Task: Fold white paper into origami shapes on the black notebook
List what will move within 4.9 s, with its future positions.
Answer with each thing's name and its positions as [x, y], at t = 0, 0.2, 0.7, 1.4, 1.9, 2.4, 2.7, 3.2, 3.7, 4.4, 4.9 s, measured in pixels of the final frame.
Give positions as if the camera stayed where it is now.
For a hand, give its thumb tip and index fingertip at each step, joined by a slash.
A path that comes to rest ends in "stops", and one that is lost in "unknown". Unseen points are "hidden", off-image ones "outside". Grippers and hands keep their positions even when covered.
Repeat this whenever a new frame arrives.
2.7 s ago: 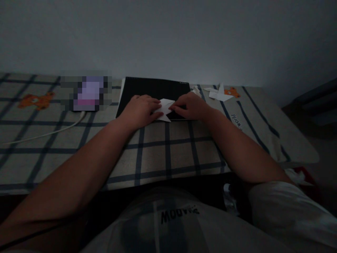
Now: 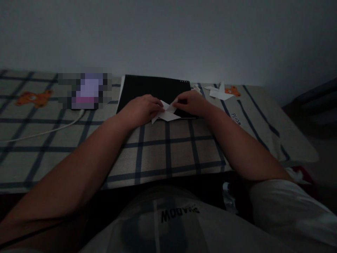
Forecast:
left hand: [160, 111]/[164, 113] [159, 111]/[163, 113] [159, 112]/[165, 112] [159, 114]/[166, 113] [160, 113]/[165, 114] [162, 113]/[163, 113] [162, 113]/[163, 114] [163, 115]/[164, 114] [156, 106]/[156, 109] [159, 117]/[163, 112] [156, 118]/[163, 113]
right hand: [173, 105]/[174, 108] [172, 104]/[174, 107] [172, 105]/[174, 105] [174, 111]/[168, 113] [176, 110]/[174, 110] [176, 111]/[172, 112] [171, 110]/[171, 111] [178, 104]/[174, 106] [172, 112]/[170, 112] [172, 105]/[167, 99] [173, 106]/[167, 102]

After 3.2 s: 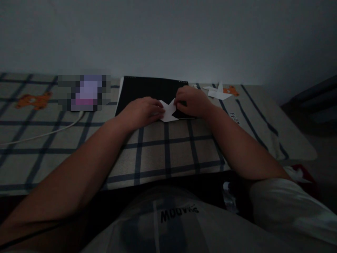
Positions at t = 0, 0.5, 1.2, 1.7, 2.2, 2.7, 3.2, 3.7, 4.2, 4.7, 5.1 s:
white origami pinwheel: [168, 111] [162, 110] [166, 111] [165, 112] [166, 112] [165, 111] [166, 104] [195, 75] [213, 88] [215, 88] [222, 91]
left hand: [162, 115]/[163, 114] [155, 107]/[155, 109] [159, 118]/[162, 112] [156, 118]/[163, 114] [161, 117]/[163, 115] [164, 122]/[165, 117] [158, 113]/[161, 111] [175, 102]/[181, 85] [186, 110]/[189, 99] [186, 111]/[189, 103] [164, 118]/[161, 104]
right hand: [177, 105]/[173, 106] [171, 112]/[169, 113] [171, 106]/[167, 100] [172, 106]/[166, 102] [172, 110]/[172, 109] [169, 113]/[169, 115] [166, 111]/[165, 109] [197, 85]/[189, 80] [215, 93]/[209, 94] [209, 92]/[209, 92] [182, 102]/[178, 99]

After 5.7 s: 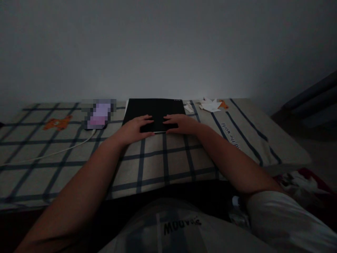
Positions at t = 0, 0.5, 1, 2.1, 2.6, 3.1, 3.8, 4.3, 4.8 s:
black notebook: [155, 115] [152, 110] [151, 110] [160, 133] stops
white perforated paper sheet: hidden [161, 127] [155, 126] [122, 125] [147, 53] [152, 109] [157, 114] stops
left hand: [156, 134]/[154, 122] [157, 128]/[158, 123] [156, 130]/[158, 128] [143, 133]/[154, 133] [99, 57]/[111, 38] [147, 127]/[155, 125] [156, 132]/[159, 127] [148, 131]/[141, 115] [143, 131]/[131, 112]
right hand: [167, 132]/[161, 124] [168, 121]/[164, 120] [168, 119]/[164, 118] [170, 123]/[165, 125] [183, 98]/[180, 104] [188, 95]/[181, 100] [184, 111]/[185, 115] stops

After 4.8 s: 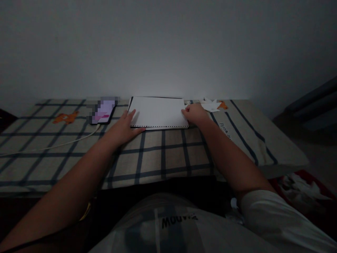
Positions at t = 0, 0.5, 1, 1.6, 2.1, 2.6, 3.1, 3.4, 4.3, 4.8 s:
left hand: [144, 128]/[133, 110] [139, 129]/[136, 118] [138, 128]/[136, 120] [140, 129]/[135, 124] [140, 128]/[134, 124] [140, 130]/[134, 126] [156, 128]/[157, 129] [154, 126]/[156, 128] [154, 120]/[154, 121] [172, 137]/[173, 127]
right hand: [183, 110]/[185, 114] [182, 114]/[183, 114] [170, 128]/[166, 119] [172, 129]/[166, 120] [175, 129]/[166, 120] [173, 129]/[167, 123] [172, 126]/[169, 127] [171, 125]/[168, 127] [173, 121]/[177, 123] [174, 122]/[175, 125]

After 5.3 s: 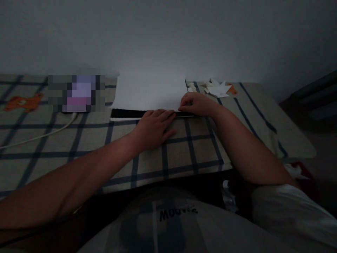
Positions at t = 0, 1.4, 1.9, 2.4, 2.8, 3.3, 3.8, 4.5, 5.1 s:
right hand: [178, 110]/[181, 112] [182, 110]/[185, 111] [189, 110]/[188, 112] [185, 109]/[185, 111] [188, 108]/[188, 110] [184, 109]/[183, 111] [187, 110]/[180, 111] [186, 112]/[189, 115] [187, 111]/[186, 115]

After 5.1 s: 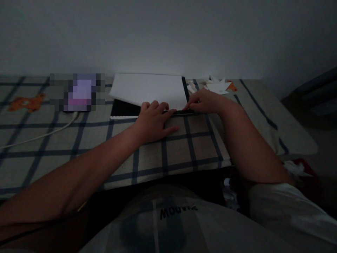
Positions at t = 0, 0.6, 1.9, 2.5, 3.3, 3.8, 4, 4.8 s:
left hand: [177, 127]/[175, 110] [177, 127]/[175, 110] [158, 110]/[158, 111] [159, 110]/[151, 114] [159, 111]/[145, 114] [159, 117]/[163, 119] [160, 118]/[165, 117] [163, 119]/[164, 116]
right hand: [186, 108]/[185, 113] [189, 103]/[189, 108] [176, 106]/[175, 107] [170, 110]/[173, 112] [170, 110]/[172, 112] [171, 111]/[172, 112] [174, 110]/[173, 111] [180, 99]/[179, 100]

